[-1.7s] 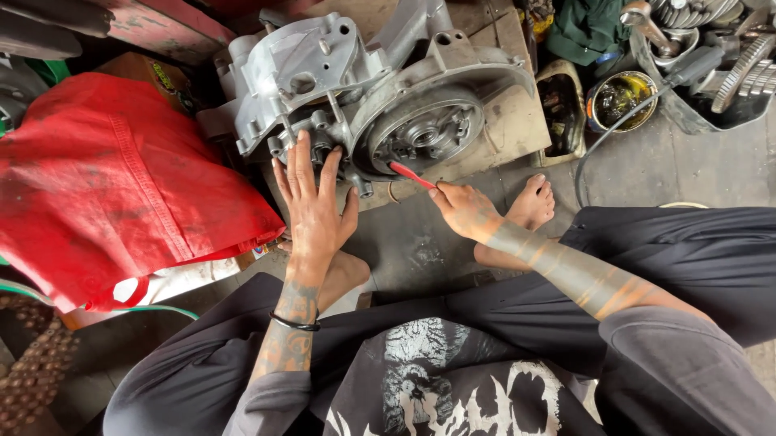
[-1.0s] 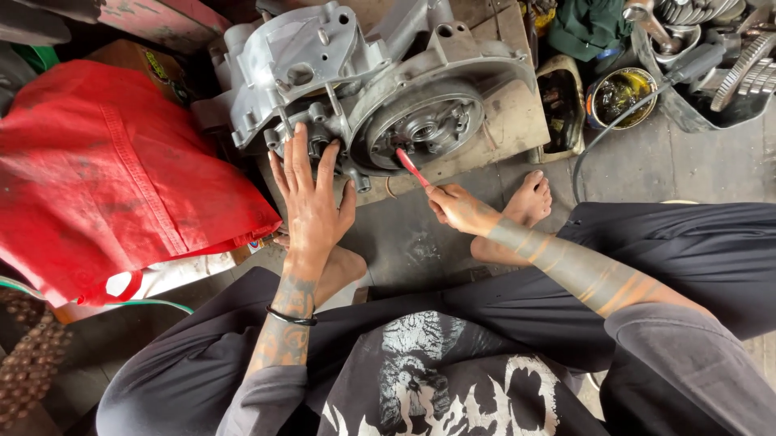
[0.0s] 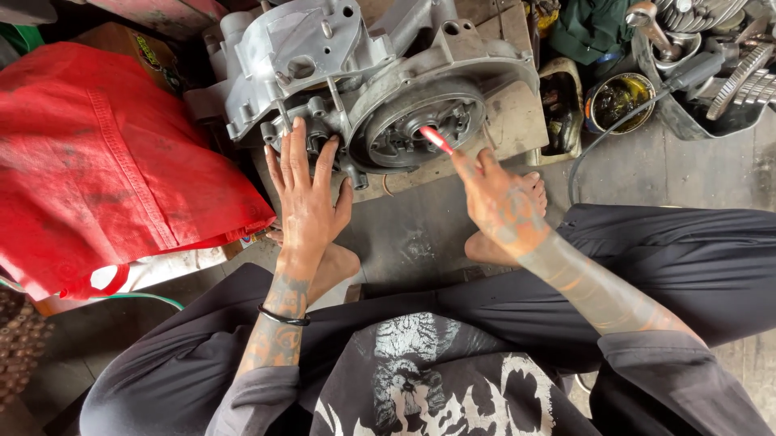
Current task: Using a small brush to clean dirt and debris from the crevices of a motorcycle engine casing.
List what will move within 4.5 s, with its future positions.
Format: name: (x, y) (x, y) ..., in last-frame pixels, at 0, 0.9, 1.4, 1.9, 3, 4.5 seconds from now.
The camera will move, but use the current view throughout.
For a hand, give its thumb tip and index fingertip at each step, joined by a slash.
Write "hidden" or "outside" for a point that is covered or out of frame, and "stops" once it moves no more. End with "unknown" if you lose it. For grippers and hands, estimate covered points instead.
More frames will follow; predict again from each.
red toothbrush: (446, 147) (441, 163) (439, 163) (439, 158) (442, 158) (446, 138)
right hand: (465, 173)/(459, 150) (451, 168)/(441, 160) (441, 168)/(433, 168) (444, 162)/(443, 151) (447, 161)/(444, 159) (472, 150)/(449, 139)

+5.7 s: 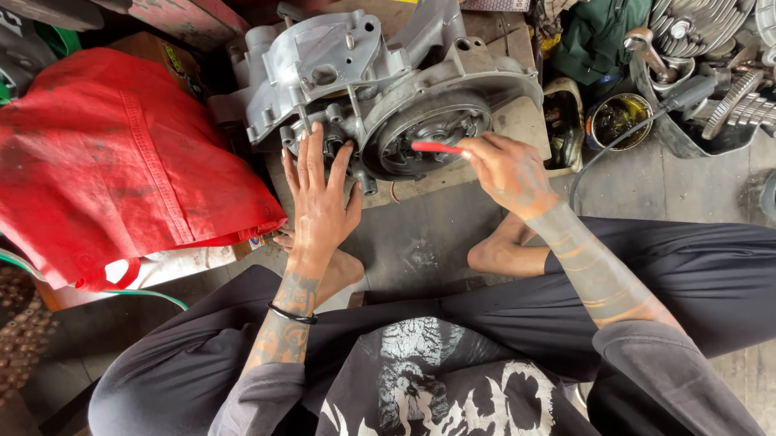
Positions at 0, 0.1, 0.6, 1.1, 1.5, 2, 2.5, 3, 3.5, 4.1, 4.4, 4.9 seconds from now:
red toothbrush: (450, 150) (453, 158) (486, 133) (490, 138) (487, 159) (446, 188) (441, 197) (439, 178) (436, 189) (419, 203) (427, 206) (447, 181)
right hand: (471, 152)/(455, 147) (473, 154)/(462, 152) (508, 144)/(504, 146) (507, 150)/(502, 157) (489, 162)/(481, 173) (451, 184)/(440, 194) (449, 191)/(436, 198) (443, 176)/(430, 183) (441, 183)/(428, 189) (430, 191)/(417, 199) (435, 199)/(425, 205) (451, 182)/(441, 184)

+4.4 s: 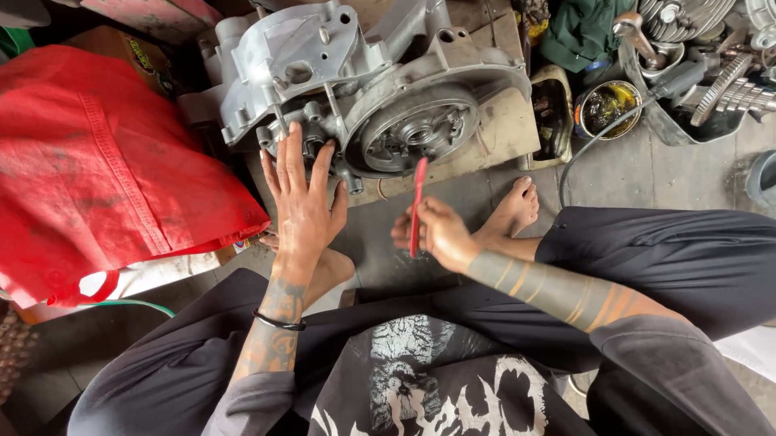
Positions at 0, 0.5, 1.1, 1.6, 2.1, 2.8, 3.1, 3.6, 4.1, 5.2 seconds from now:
red toothbrush: (417, 206) (437, 181) (418, 199) (428, 183) (424, 187) (416, 192) (419, 193) (406, 185) (412, 176) (423, 177)
right hand: (425, 199)/(415, 206) (440, 181)/(431, 183) (427, 190)/(418, 194) (432, 182)/(423, 184) (427, 186)/(418, 189) (416, 189)/(407, 196) (420, 193)/(410, 196) (417, 192)/(409, 195) (422, 186)/(416, 191) (436, 182)/(433, 188)

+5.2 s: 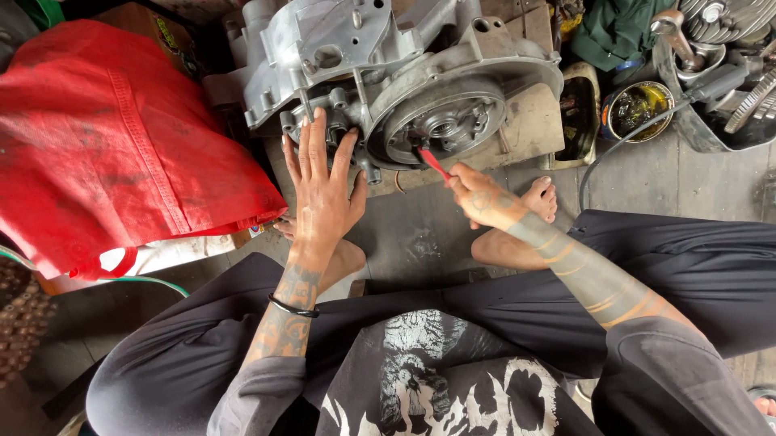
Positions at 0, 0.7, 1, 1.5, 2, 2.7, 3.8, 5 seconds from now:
red toothbrush: (440, 171) (451, 164) (452, 164) (475, 158) (452, 158) (451, 157) (491, 135) (501, 123)
right hand: (454, 177)/(450, 182) (461, 180)/(461, 170) (457, 176)/(462, 159) (491, 166)/(500, 170) (459, 167)/(467, 155) (461, 166)/(466, 167) (501, 154)/(512, 135) (514, 142)/(507, 150)

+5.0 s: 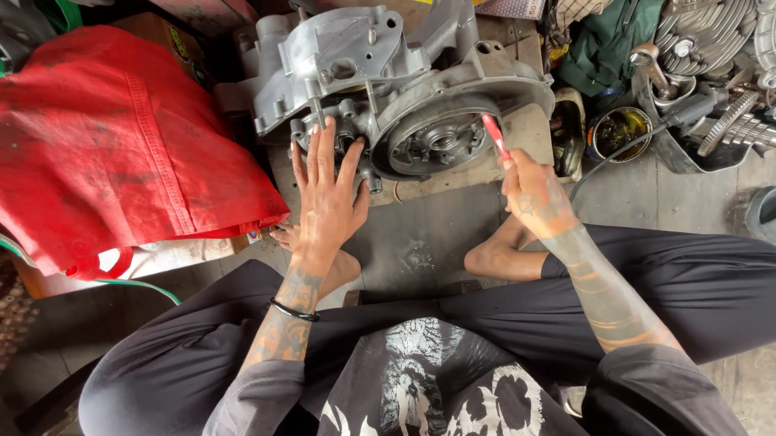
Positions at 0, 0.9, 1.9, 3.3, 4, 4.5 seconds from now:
red toothbrush: (500, 142) (445, 207) (419, 229) (472, 139) (448, 140) (450, 129)
right hand: (512, 159)/(504, 167) (450, 204)/(434, 210) (424, 219)/(414, 229) (488, 149)/(491, 143) (460, 152)/(458, 151) (463, 146)/(461, 147)

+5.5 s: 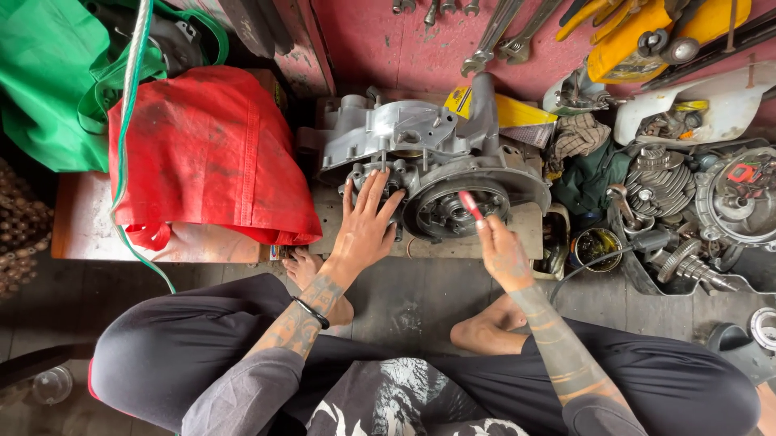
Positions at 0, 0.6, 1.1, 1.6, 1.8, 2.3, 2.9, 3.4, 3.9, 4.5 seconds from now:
red toothbrush: (475, 212) (485, 206) (479, 212) (472, 215) (470, 215) (476, 214) (473, 214) (470, 216) (458, 228) (470, 235)
right hand: (483, 223)/(483, 231) (484, 222)/(482, 232) (481, 223)/(478, 238) (477, 225)/(479, 241) (475, 226)/(478, 235) (484, 224)/(481, 231) (482, 221)/(482, 241) (473, 226)/(479, 238) (466, 236)/(475, 252) (481, 236)/(496, 261)

